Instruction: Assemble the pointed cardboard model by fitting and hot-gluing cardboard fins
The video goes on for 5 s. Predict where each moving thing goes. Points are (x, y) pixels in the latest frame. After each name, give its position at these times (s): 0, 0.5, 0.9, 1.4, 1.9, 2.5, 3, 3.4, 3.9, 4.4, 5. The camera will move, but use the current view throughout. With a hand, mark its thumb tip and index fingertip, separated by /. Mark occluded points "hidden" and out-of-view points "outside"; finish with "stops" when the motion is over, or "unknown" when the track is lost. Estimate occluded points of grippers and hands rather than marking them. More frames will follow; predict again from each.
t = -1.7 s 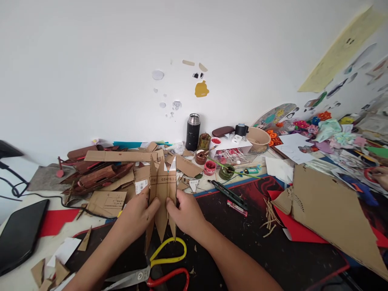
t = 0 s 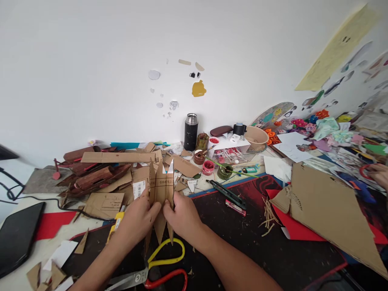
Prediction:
pointed folded cardboard model: (161, 200) (162, 199) (161, 199) (159, 204) (160, 208) (147, 213) (150, 225) (154, 225) (157, 224) (159, 225) (160, 226)
left hand: (157, 201)/(157, 208) (159, 201)/(155, 214) (159, 200)/(152, 208) (158, 199)/(154, 205) (165, 195)/(167, 194) (157, 197)/(159, 187) (162, 199)/(163, 197) (165, 195)/(166, 191) (166, 198)/(167, 190) stops
right hand: (166, 203)/(166, 204) (167, 204)/(169, 203) (167, 202)/(167, 203) (171, 186)/(169, 197) (169, 187)/(172, 196) (176, 182)/(170, 194) (161, 195)/(165, 197) (162, 196)/(162, 192) (163, 198)/(163, 192) (164, 199)/(162, 190) (165, 199)/(163, 188)

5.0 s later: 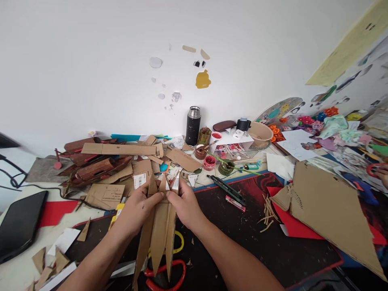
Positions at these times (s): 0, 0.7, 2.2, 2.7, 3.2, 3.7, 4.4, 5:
pointed folded cardboard model: (160, 219) (159, 220) (160, 219) (159, 219) (158, 209) (176, 181) (128, 162) (150, 220)
left hand: (167, 191)/(167, 185) (166, 193)/(166, 182) (166, 189)/(166, 179) (167, 189)/(167, 180) (156, 177)/(158, 172) (169, 207)/(173, 190) (108, 159)/(107, 161) (140, 188)/(141, 188)
right hand: (165, 192)/(163, 181) (166, 194)/(163, 182) (167, 192)/(164, 180) (167, 191)/(164, 180) (162, 191)/(161, 183) (189, 169)/(190, 171) (156, 197)/(161, 198) (160, 193)/(158, 197)

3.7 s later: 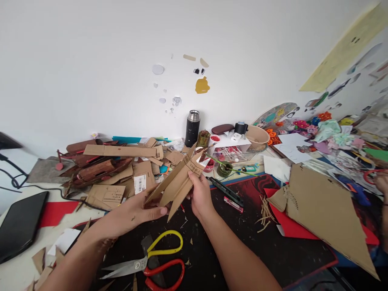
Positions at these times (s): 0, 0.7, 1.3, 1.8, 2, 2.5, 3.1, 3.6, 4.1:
pointed folded cardboard model: (176, 182) (130, 163) (151, 219) (157, 212) (157, 215) (161, 217) stops
left hand: (169, 206)/(173, 191) (112, 159)/(110, 161) (142, 188)/(142, 188) (155, 190)/(157, 179) (159, 191)/(161, 181) (169, 189)/(166, 179) (167, 189)/(165, 181) (167, 191)/(164, 184) (169, 189)/(166, 180)
right hand: (189, 170)/(189, 173) (156, 196)/(161, 199) (161, 192)/(158, 198) (162, 192)/(161, 194) (161, 193)/(159, 190) (164, 190)/(162, 184) (167, 191)/(164, 186) (166, 194)/(165, 190) (166, 191)/(164, 186)

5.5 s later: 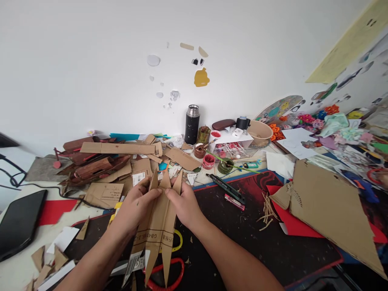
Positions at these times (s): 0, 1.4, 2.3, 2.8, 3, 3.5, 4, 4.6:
pointed folded cardboard model: (158, 218) (158, 217) (160, 215) (161, 214) (161, 215) (162, 218) (162, 218) (164, 210)
right hand: (166, 189)/(167, 189) (162, 190)/(160, 182) (163, 188)/(161, 184) (166, 188)/(162, 185) (167, 188)/(162, 183) (167, 190)/(161, 184) (166, 191)/(161, 183) (171, 183)/(167, 177)

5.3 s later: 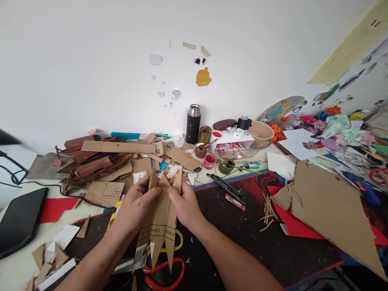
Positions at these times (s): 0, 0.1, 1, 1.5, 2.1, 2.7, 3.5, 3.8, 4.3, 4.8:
left hand: (165, 185)/(164, 175) (165, 184)/(165, 175) (167, 187)/(166, 182) (168, 188)/(167, 184) (166, 188)/(165, 186) (167, 189)/(165, 182) (165, 188)/(164, 182) (167, 188)/(166, 182) (165, 186)/(165, 177) (164, 184)/(164, 179)

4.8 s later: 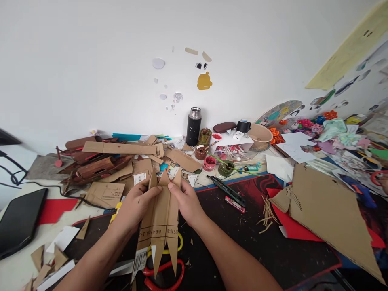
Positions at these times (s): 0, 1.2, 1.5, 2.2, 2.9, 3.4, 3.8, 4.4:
pointed folded cardboard model: (160, 216) (162, 212) (163, 213) (163, 214) (156, 197) (163, 195) (164, 194) (153, 192)
left hand: (165, 185)/(165, 180) (164, 184)/(163, 181) (164, 186)/(162, 184) (165, 188)/(165, 182) (145, 170)/(154, 172) unknown
right hand: (168, 183)/(164, 180) (168, 187)/(162, 186) (169, 187)/(163, 187) (169, 188)/(164, 192) (160, 194)/(158, 198) (162, 192)/(157, 188) (160, 195)/(154, 192) (153, 204)/(151, 202)

